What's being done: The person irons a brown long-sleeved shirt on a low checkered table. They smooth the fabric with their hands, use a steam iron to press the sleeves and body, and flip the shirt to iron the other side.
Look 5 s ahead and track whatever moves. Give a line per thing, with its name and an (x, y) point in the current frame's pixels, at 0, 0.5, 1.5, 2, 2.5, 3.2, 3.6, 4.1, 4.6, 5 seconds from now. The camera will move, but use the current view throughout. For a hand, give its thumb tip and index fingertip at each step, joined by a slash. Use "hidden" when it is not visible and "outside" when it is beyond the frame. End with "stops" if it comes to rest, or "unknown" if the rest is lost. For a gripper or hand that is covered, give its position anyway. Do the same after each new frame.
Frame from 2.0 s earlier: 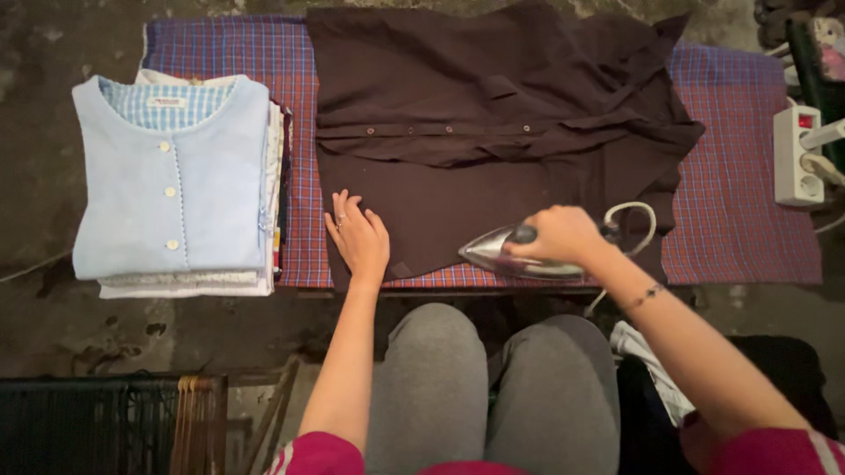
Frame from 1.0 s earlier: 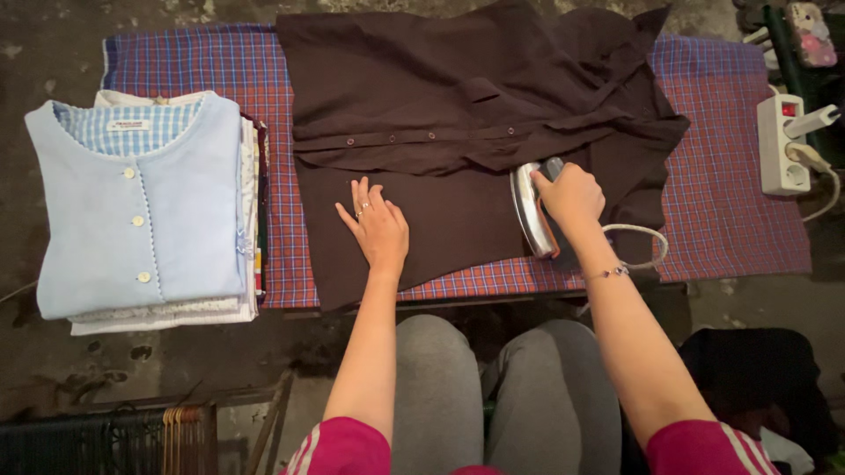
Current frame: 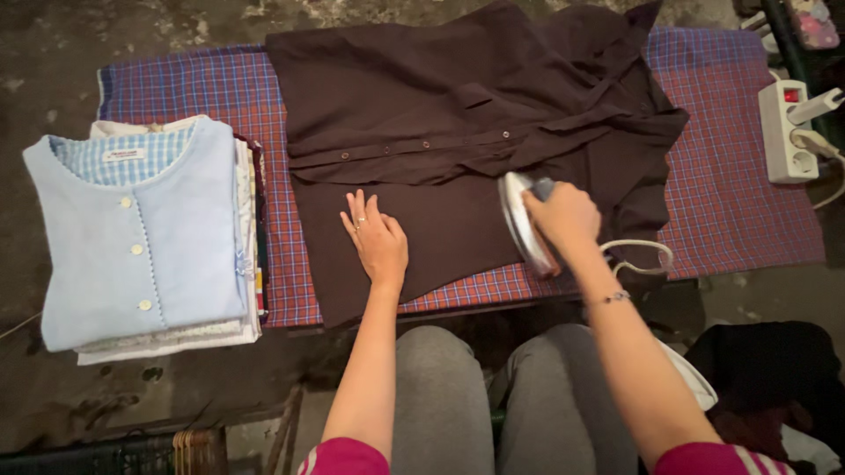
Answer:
steam iron with grey handle: (533, 222) (459, 222) (495, 245) (583, 258) (788, 227) (804, 201) outside (823, 202) (768, 184) (783, 180)
left hand: (383, 216)/(372, 197) (376, 215)/(355, 192) (370, 215)/(352, 195) (371, 217)/(355, 198) (555, 223)/(557, 219) (583, 254)/(583, 244) (703, 257)/(689, 206) (704, 299)/(705, 299) (611, 253)/(605, 251) (503, 262)/(499, 251)
right hand: (524, 195)/(553, 201) (437, 194)/(464, 197) (479, 243)/(506, 236) (593, 244)/(602, 254) outside/(823, 230) outside/(825, 220) outside outside/(828, 231) (793, 209)/(762, 210) (687, 252)/(699, 251)

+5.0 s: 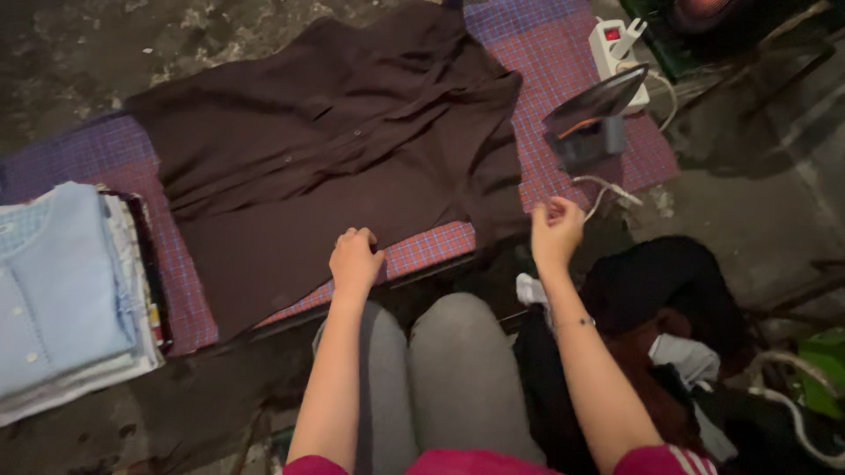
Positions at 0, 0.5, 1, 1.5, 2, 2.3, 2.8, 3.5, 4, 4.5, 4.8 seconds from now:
brown button-up shirt: (337, 156) (335, 166) (322, 169) (327, 182) (323, 173) (327, 176) (322, 175) (346, 164) (339, 170) (333, 179) (323, 170)
left hand: (378, 252)/(372, 243) (311, 258)/(306, 256) (341, 238)/(339, 235) (485, 135)/(473, 128) (459, 108)/(453, 103) (501, 117)/(489, 116) (461, 67)/(456, 67) (253, 288)/(212, 303) (197, 323)/(186, 325) (220, 296)/(184, 288) (336, 202)/(319, 166)
right hand: (540, 205)/(552, 201) (514, 225)/(523, 233) (507, 223)/(511, 223) (477, 189)/(497, 186) (494, 189)/(508, 194) (496, 191)/(509, 193) (495, 194)/(510, 196) (514, 224)/(526, 230) (529, 230)/(532, 233) (537, 222)/(552, 211) (472, 158)/(478, 126)

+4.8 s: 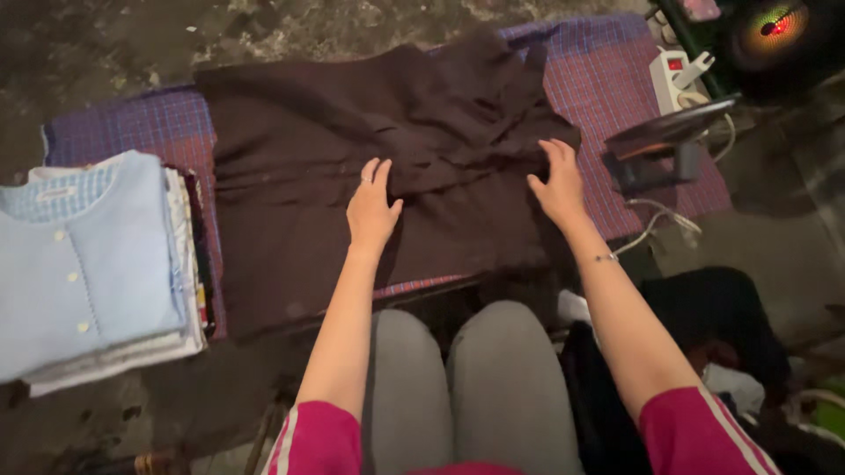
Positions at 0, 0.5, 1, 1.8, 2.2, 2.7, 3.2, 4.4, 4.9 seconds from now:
left hand: (397, 204)/(386, 167) (367, 148)/(366, 143) (323, 226)/(304, 213) (241, 298)/(230, 305) (249, 307)/(225, 315) (305, 279)/(306, 296) (318, 291)/(321, 305) (349, 277)/(339, 273) (431, 188)/(416, 156)
right hand: (532, 176)/(544, 146) (535, 130)/(540, 126) (479, 217)/(482, 194) (460, 236)/(466, 208) (533, 245)/(545, 230) (472, 261)/(480, 251) (488, 269)/(489, 263) (564, 228)/(568, 232) (542, 200)/(559, 180)

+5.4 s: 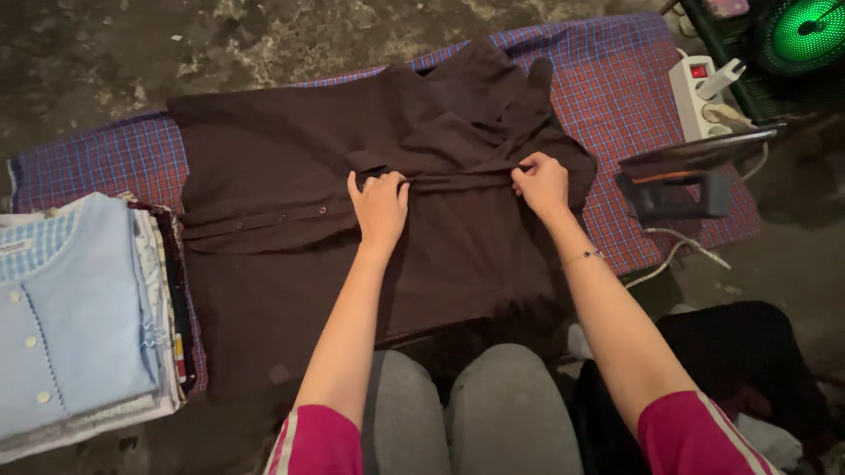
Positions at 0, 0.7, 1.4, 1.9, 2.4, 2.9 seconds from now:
left hand: (406, 183)/(401, 183) (500, 196)/(502, 171) (575, 179)/(593, 141) (578, 149)/(569, 149) (588, 181)/(571, 166) (555, 188)/(553, 173)
right hand: (514, 172)/(520, 167) (567, 207)/(585, 198) (562, 212)/(579, 197) (566, 208)/(582, 202) (572, 211)/(576, 209) (558, 215)/(564, 211)

